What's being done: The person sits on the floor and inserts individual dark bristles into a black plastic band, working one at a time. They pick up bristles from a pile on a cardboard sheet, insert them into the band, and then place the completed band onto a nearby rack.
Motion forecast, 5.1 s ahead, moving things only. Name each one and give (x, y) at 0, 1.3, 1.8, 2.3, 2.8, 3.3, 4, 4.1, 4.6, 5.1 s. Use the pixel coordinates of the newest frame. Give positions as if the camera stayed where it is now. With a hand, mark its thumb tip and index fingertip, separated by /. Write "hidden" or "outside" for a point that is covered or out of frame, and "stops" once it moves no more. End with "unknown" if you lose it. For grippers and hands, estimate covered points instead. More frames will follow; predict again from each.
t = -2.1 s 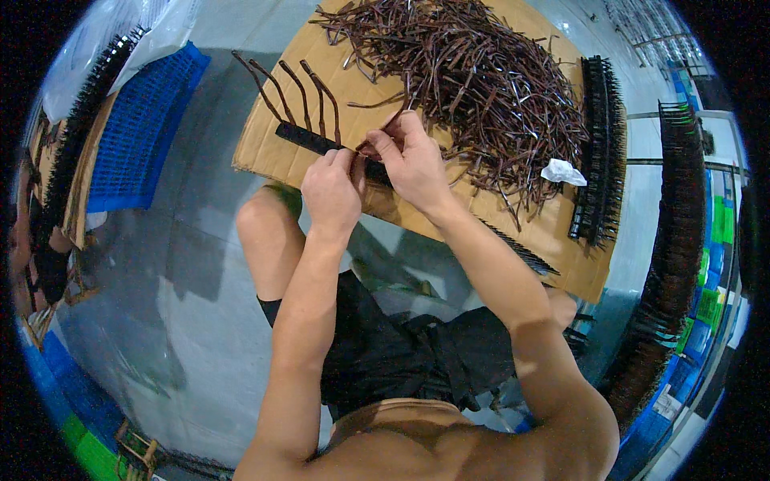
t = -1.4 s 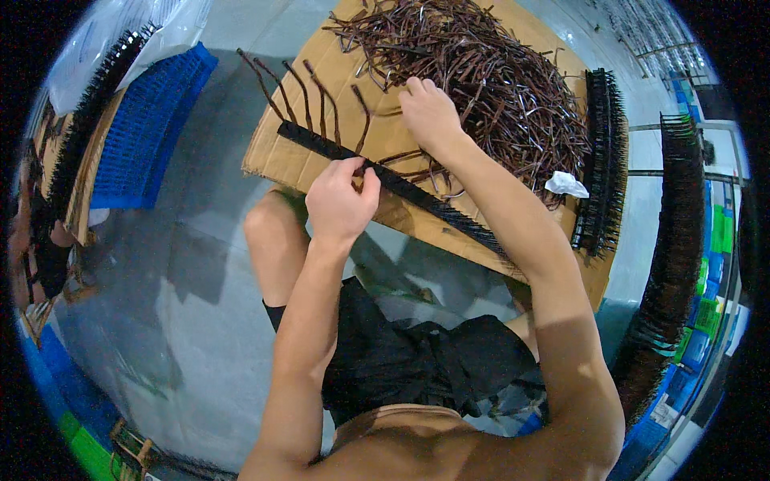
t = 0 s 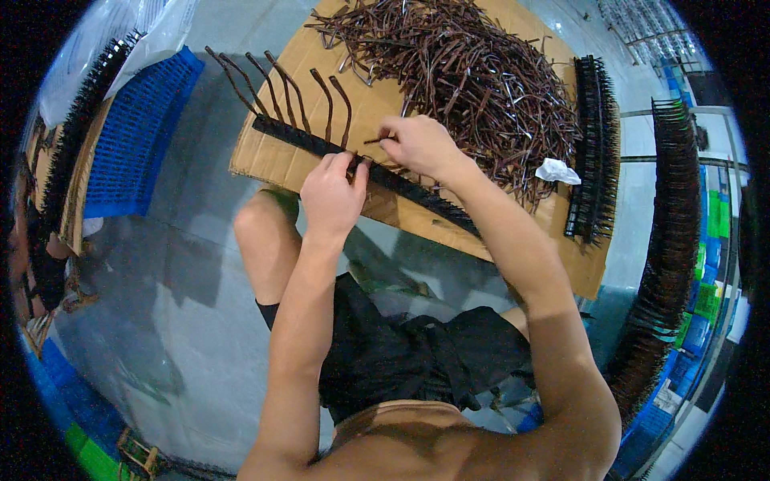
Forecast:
curved dark brown bristle: (330, 105) (293, 103) (300, 98) (299, 95) (299, 94) (305, 93) (304, 91) (302, 95) stops
curved dark brown bristle: (348, 111) (311, 106) (318, 104) (317, 103) (318, 101) (323, 99) (322, 98) (320, 101) stops
curved dark brown bristle: (378, 141) (332, 113) (340, 113) (342, 110) (342, 110) (347, 108) (346, 106) (345, 109) stops
curved dark brown bristle: hidden hidden (397, 131) (416, 108) (390, 106) (394, 109) (369, 114) (367, 116) stops
curved dark brown bristle: hidden hidden hidden hidden hidden hidden (404, 134) (403, 134) (404, 138) (384, 129)
left hand: (361, 162)/(353, 157) (341, 155)/(336, 163) (361, 158)/(347, 157) (356, 157)/(349, 156) (355, 159)/(350, 161) (357, 159)/(352, 159) (372, 167)/(363, 167) stops
right hand: (389, 144)/(385, 130) (412, 133)/(402, 122) (421, 142)/(412, 135) (404, 119)/(400, 107) (366, 145)/(363, 135) (364, 149)/(362, 139) (390, 141)/(394, 136) (390, 143)/(394, 138) (386, 146)/(392, 143) (375, 157)/(370, 146)

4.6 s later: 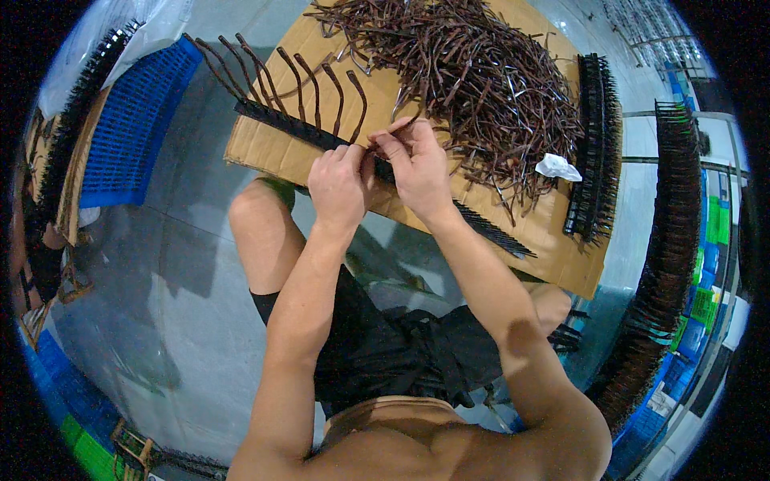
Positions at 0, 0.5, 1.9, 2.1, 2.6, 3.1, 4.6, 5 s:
long black plastic band: (371, 164) (367, 163) (366, 163) (364, 163) (366, 161) (359, 156) (347, 152) (346, 150)
curved dark brown bristle: (298, 82) (296, 85) (280, 65) (280, 66) hidden hidden hidden hidden
curved dark brown bristle: (316, 89) (314, 91) (296, 70) (295, 71) hidden hidden hidden hidden
curved dark brown bristle: (340, 97) (339, 100) (315, 80) (316, 79) (312, 83) (307, 82) hidden hidden
curved dark brown bristle: (365, 105) (362, 108) (336, 87) (335, 86) (331, 90) (326, 88) (306, 83) (307, 83)
curved dark brown bristle: (402, 127) (381, 118) (356, 95) (355, 97) (351, 101) (346, 100) (324, 93) (325, 93)
curved dark brown bristle: hidden hidden (404, 114) (394, 115) (367, 109) (361, 110) (339, 100) (341, 101)
curved dark brown bristle: hidden hidden (436, 129) (422, 139) (421, 133) (408, 134) (357, 112) (358, 113)
curved dark brown bristle: hidden hidden hidden hidden hidden hidden (408, 155) (408, 127)
left hand: (368, 157)/(361, 160) (366, 156)/(357, 158) (359, 146)/(352, 145) (357, 145)/(352, 145) (369, 159)/(358, 154) (368, 157)/(363, 156) stops
right hand: (383, 136)/(390, 133) (372, 146)/(366, 135) (389, 123)/(390, 127) (373, 134)/(376, 130) (383, 137)/(383, 127) (381, 146)/(383, 140) (401, 147)/(407, 159) (379, 146)/(385, 140)

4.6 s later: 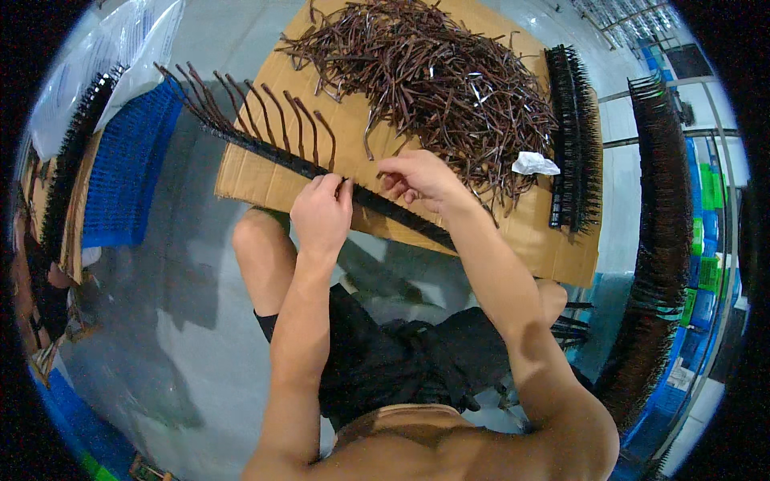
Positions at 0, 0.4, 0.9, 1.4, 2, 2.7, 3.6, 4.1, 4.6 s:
long black plastic band: (327, 177) (327, 176) (320, 172) (317, 170) (313, 171) (325, 176) (318, 172) stops
curved dark brown bristle: (300, 124) (300, 124) (286, 117) (292, 113) hidden hidden hidden hidden hidden
curved dark brown bristle: (332, 138) (333, 139) (318, 131) (325, 126) (309, 131) hidden hidden hidden hidden
curved dark brown bristle: (385, 173) (382, 147) (336, 138) (344, 132) (328, 137) (326, 137) (327, 136) hidden hidden
curved dark brown bristle: hidden hidden hidden (368, 114) (368, 150) (350, 144) (351, 140) (323, 133) (330, 130)
curved dark brown bristle: hidden hidden hidden hidden hidden hidden (397, 155) (339, 142) (345, 139)
left hand: (348, 181)/(339, 182) (347, 184)/(341, 183) (332, 176)/(327, 183) (352, 181)/(342, 179) (347, 182)/(341, 184) (363, 190)/(351, 186) (358, 187)/(354, 188) (344, 180)/(334, 184) (357, 186)/(347, 182)
right hand: (378, 167)/(385, 176) (356, 168)/(361, 162) (368, 143)/(361, 130) (373, 130)/(376, 119) (355, 169)/(355, 167) (434, 149)/(441, 152) (364, 170)/(374, 168) (406, 140)/(406, 129) (433, 117)/(425, 105)

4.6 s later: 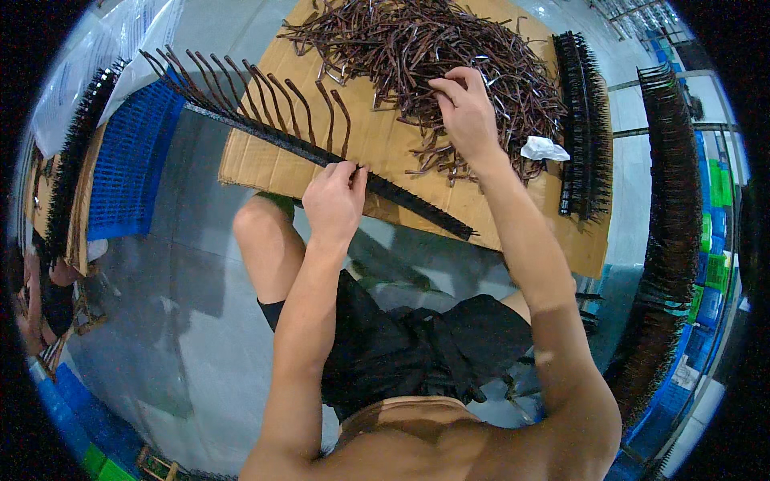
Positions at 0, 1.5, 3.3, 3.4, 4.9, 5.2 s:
long black plastic band: (318, 156) (311, 154) (294, 147) stops
curved dark brown bristle: (332, 114) (316, 110) hidden hidden hidden hidden
curved dark brown bristle: (348, 123) (332, 117) (303, 109) (302, 110) hidden hidden
curved dark brown bristle: hidden (356, 125) (327, 117) (328, 119) (313, 112) (316, 109)
curved dark brown bristle: hidden (400, 114) (341, 125) (342, 126) (327, 118) (332, 115)
left hand: (361, 170)/(351, 166) (362, 172)/(352, 170) (339, 165)/(330, 174) (342, 166)/(334, 173) (360, 175)/(351, 174) (362, 171)/(352, 172)
right hand: (437, 99)/(428, 87) (405, 121)/(403, 112) (354, 97)/(354, 92) (358, 96)/(358, 92) (453, 127)/(447, 113) (440, 127)/(436, 117)

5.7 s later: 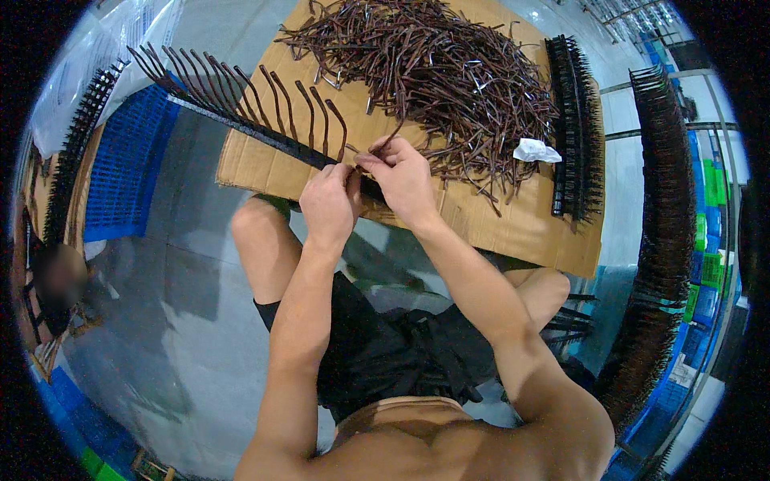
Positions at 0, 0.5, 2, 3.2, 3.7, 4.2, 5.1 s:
curved dark brown bristle: (392, 135) (350, 136) (330, 131) (333, 130) hidden hidden hidden
curved dark brown bristle: hidden (371, 153) (346, 142) (350, 138) (340, 138) (343, 136) (347, 136)
curved dark brown bristle: hidden hidden hidden (401, 145) (355, 146) (359, 144) (361, 144)
left hand: (355, 173)/(349, 173) (343, 175)/(336, 176) (346, 175)/(337, 180) (362, 180)/(354, 183) (359, 180)/(346, 184) (375, 187)/(362, 185) (373, 189)/(367, 188)
right hand: (361, 157)/(369, 152) (366, 161)/(365, 151) (397, 158)/(395, 145) (374, 168)/(379, 164) (410, 168)/(408, 154) (470, 188)/(471, 182) (398, 177)/(400, 168)

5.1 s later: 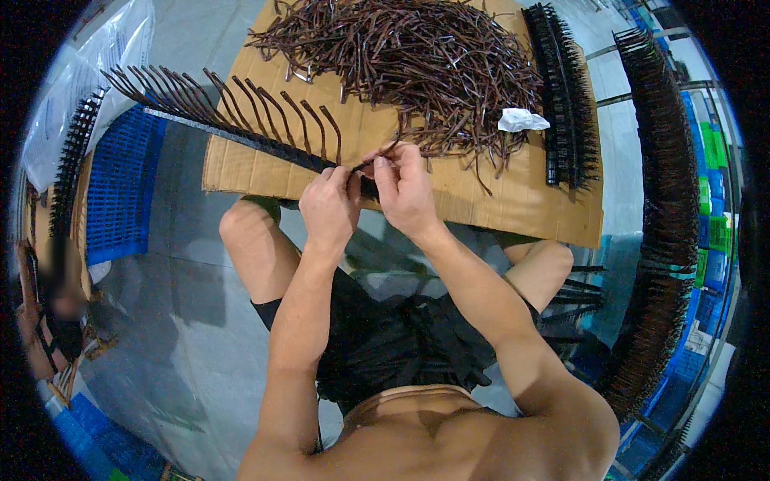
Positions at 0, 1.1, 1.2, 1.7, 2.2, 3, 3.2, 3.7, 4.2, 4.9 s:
curved dark brown bristle: (390, 146) (359, 139) (357, 139) (361, 138) (355, 137) stops
curved dark brown bristle: hidden (446, 172) (436, 174) (400, 157) (370, 148) (369, 150) (368, 152) (370, 148) stops
curved dark brown bristle: hidden hidden hidden hidden (406, 148) (412, 160) (386, 166) (388, 157) stops
left hand: (355, 176)/(349, 176) (370, 182)/(360, 182) (369, 181)/(360, 182) (367, 182)/(361, 182) (379, 190)/(367, 184) (381, 187)/(372, 194) (378, 189)/(369, 191) (399, 197)/(386, 194) (398, 197)/(386, 192) (393, 195)/(384, 199)
right hand: (376, 161)/(378, 152) (458, 157)/(459, 159) (437, 160)/(435, 161) (378, 174)/(378, 170) (422, 140)/(431, 129) (394, 182)/(393, 173) (394, 183)/(391, 171) (428, 166)/(434, 160) (442, 170)/(433, 170) (403, 190)/(408, 184)

